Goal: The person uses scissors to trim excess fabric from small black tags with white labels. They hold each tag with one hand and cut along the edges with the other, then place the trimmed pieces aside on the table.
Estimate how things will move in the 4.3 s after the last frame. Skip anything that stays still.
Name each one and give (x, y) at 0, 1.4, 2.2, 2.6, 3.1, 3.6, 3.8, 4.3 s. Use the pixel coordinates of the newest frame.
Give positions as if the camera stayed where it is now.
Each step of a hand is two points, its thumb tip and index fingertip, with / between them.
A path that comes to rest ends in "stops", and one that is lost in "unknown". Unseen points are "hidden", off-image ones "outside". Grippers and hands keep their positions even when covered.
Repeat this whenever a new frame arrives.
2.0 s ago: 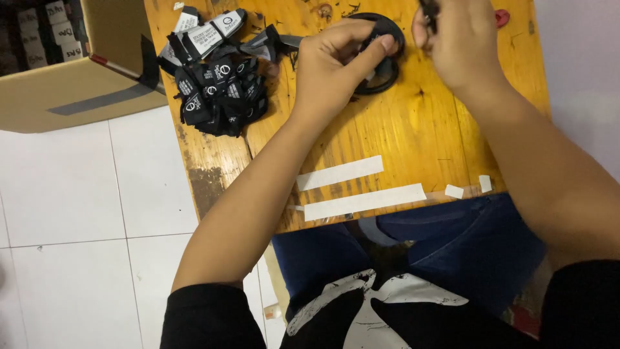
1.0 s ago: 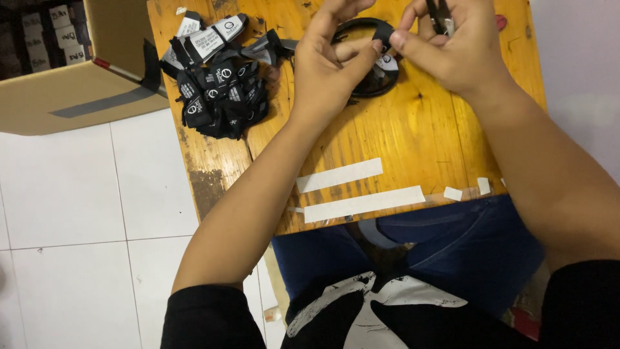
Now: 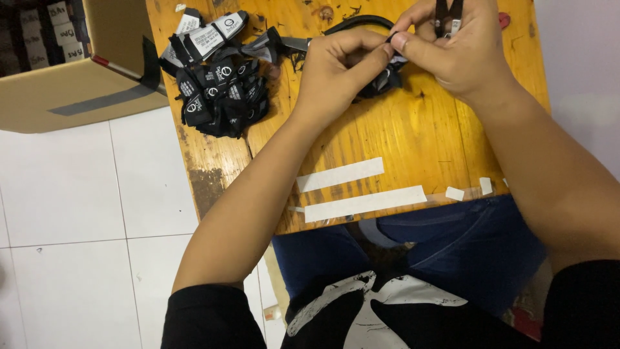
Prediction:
small black thread snips: (448, 21) (412, 40) (407, 42) stops
left hand: (390, 50)/(396, 54) (382, 41)/(379, 27) (384, 42)/(382, 32) (384, 42)/(382, 31) (384, 43)/(383, 32) (385, 42)/(386, 32) (385, 43)/(384, 30) (386, 44)/(386, 35)
right hand: (396, 34)/(398, 31) (420, 8)/(416, 64) (416, 12)/(417, 67) (417, 9)/(417, 64) (417, 9)/(418, 63) (415, 8)/(418, 64) (416, 6)/(418, 66) (415, 13)/(422, 66)

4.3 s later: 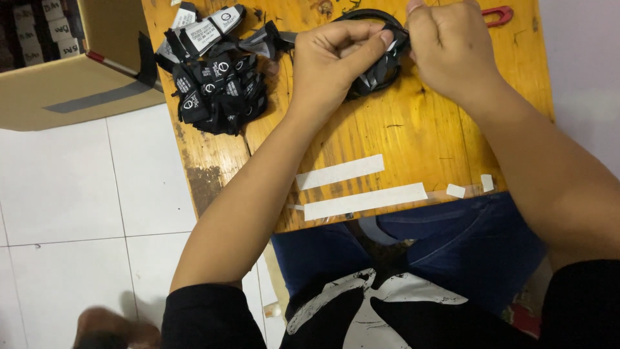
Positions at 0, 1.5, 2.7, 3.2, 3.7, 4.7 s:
small black thread snips: (408, 38) (439, 22) (449, 10) (444, 31) (442, 22) (455, 7)
small bundle of black fabric tags: (387, 55) (370, 43) (381, 38) (375, 39) (382, 44) (383, 38)
left hand: (387, 39)/(388, 29) (363, 16)/(367, 13) (382, 38)/(378, 20) (366, 16)/(369, 23) (362, 22)/(374, 22) (381, 33)/(372, 9)
right hand: (416, 7)/(424, 61) (380, 61)/(403, 16) (400, 23)/outside (383, 85)/(404, 31) (389, 30)/(400, 19) (391, 25)/(406, 9)

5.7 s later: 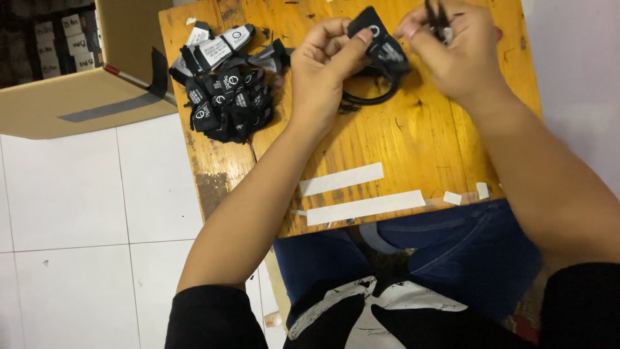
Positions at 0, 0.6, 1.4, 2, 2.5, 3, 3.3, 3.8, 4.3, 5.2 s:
small black thread snips: (440, 23) (423, 40) (444, 3) (452, 25) (435, 6) (408, 37) (403, 38) (401, 37) (420, 29) (410, 34)
small bundle of black fabric tags: (380, 43) (374, 44) (367, 30) (360, 18) (368, 32) (376, 39) (379, 41) (378, 41) (373, 35) (381, 42)
left hand: (366, 38)/(360, 30) (363, 36)/(341, 24) (363, 41)/(355, 5) (357, 31)/outside (368, 48)/(359, 11) (377, 56)/(372, 14) (380, 58)/(374, 16) (379, 58)/(375, 16) (375, 53)/(369, 11) (382, 58)/(376, 16)
right hand: (409, 26)/(405, 30) (386, 65)/(397, 54) (459, 2)/(439, 14) (406, 24)/(409, 34) (445, 6)/(451, 23) (392, 26)/(414, 32) (386, 25)/(406, 33) (403, 29)/(402, 41) (408, 32)/(406, 27) (396, 36)/(403, 42)

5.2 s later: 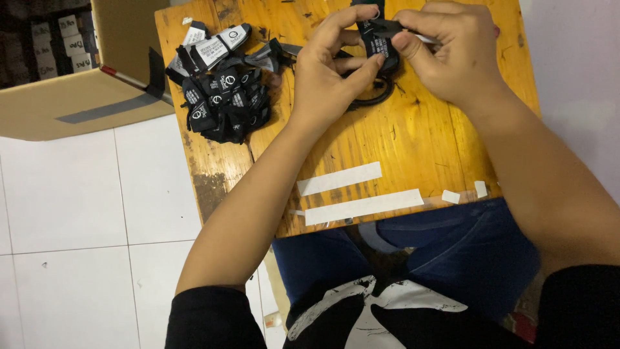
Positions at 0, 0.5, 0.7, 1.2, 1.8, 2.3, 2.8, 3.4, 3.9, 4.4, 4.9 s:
small black thread snips: (407, 32) (405, 32) (406, 33) (414, 28) (406, 33) (417, 28) (413, 33) (438, 27) (445, 31) (456, 26) (450, 36)
small bundle of black fabric tags: (378, 40) (378, 39) (379, 41) (378, 37) (381, 42) (379, 41) (378, 44) (383, 22) (389, 52) (388, 38) (393, 47)
left hand: (380, 56)/(373, 14) (382, 56)/(372, 15) (383, 58)/(374, 17) (381, 57)/(370, 13) (386, 58)/(376, 17) (384, 59)/(374, 17) (382, 60)/(374, 18) (373, 44)/outside (372, 63)/(378, 42) (385, 57)/(384, 46) (383, 60)/(375, 64)
right hand: (393, 34)/(400, 41) (389, 34)/(397, 38) (393, 35)/(395, 33) (401, 24)/(419, 44) (391, 35)/(393, 24) (397, 28)/(399, 19) (392, 32)/(410, 34) (394, 40)/(399, 44) (410, 37)/(409, 34) (420, 39)/(414, 20) (405, 45)/(405, 38)

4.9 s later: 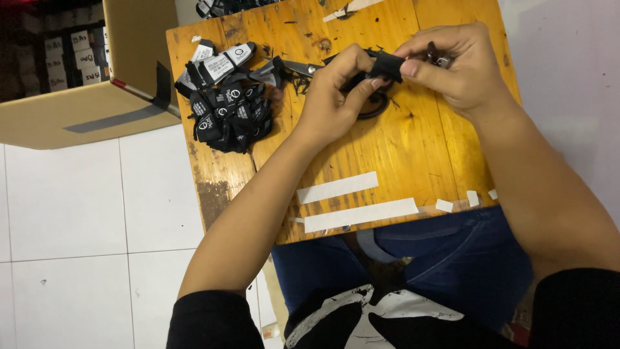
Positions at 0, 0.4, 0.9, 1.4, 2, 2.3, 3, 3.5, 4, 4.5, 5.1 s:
small black thread snips: (438, 57) (434, 62) (425, 67) (434, 36) (398, 58) stops
small bundle of black fabric tags: (386, 67) (384, 80) (381, 79) (374, 67) stops
left hand: (377, 79)/(369, 82) (378, 81)/(382, 84) (381, 74)/(376, 94) (380, 71)/(384, 72) (373, 64)/(382, 63) (373, 65)/(382, 59) (374, 66)/(381, 61) (375, 66)/(383, 63) (375, 66)/(383, 63) (376, 67)/(383, 62) (378, 68)/(385, 68)
right hand: (397, 65)/(397, 58) (397, 71)/(398, 71) (386, 76)/(386, 79) (424, 42)/(396, 53) (410, 29)/(406, 90) (407, 31)/(405, 92) (405, 36)/(409, 94) stops

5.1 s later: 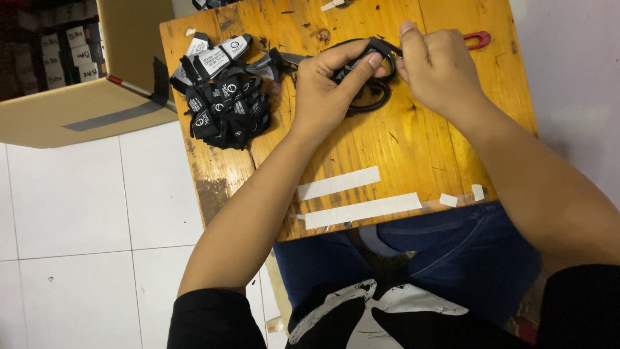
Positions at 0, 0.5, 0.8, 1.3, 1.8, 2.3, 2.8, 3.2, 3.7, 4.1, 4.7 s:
small black thread snips: (397, 51) (397, 52) (397, 52) (397, 52) (397, 53) (411, 31) (427, 40) (436, 25) (439, 23) (440, 23) (408, 37)
small bundle of black fabric tags: (369, 55) (370, 57) (370, 57) (371, 56) (370, 57) (370, 62) (371, 57) (374, 56) (377, 56) (380, 61) (370, 54)
left hand: (378, 58)/(386, 59) (379, 60)/(386, 57) (379, 61)/(386, 58) (379, 62)/(385, 49) (379, 61)/(385, 52) (369, 51)/(383, 45) (367, 50)/(379, 49) (376, 61)/(383, 56) (380, 61)/(387, 60) (381, 64)/(389, 66) (370, 55)/(377, 45)
right hand: (405, 26)/(414, 88) (404, 28)/(411, 88) (403, 28)/(410, 90) (403, 28)/(410, 88) (403, 27)/(409, 89) (434, 4)/(401, 68) (383, 46)/(385, 53) (397, 30)/(390, 37) (396, 27)/(395, 35) (394, 32)/(394, 40) (422, 8)/(394, 48)

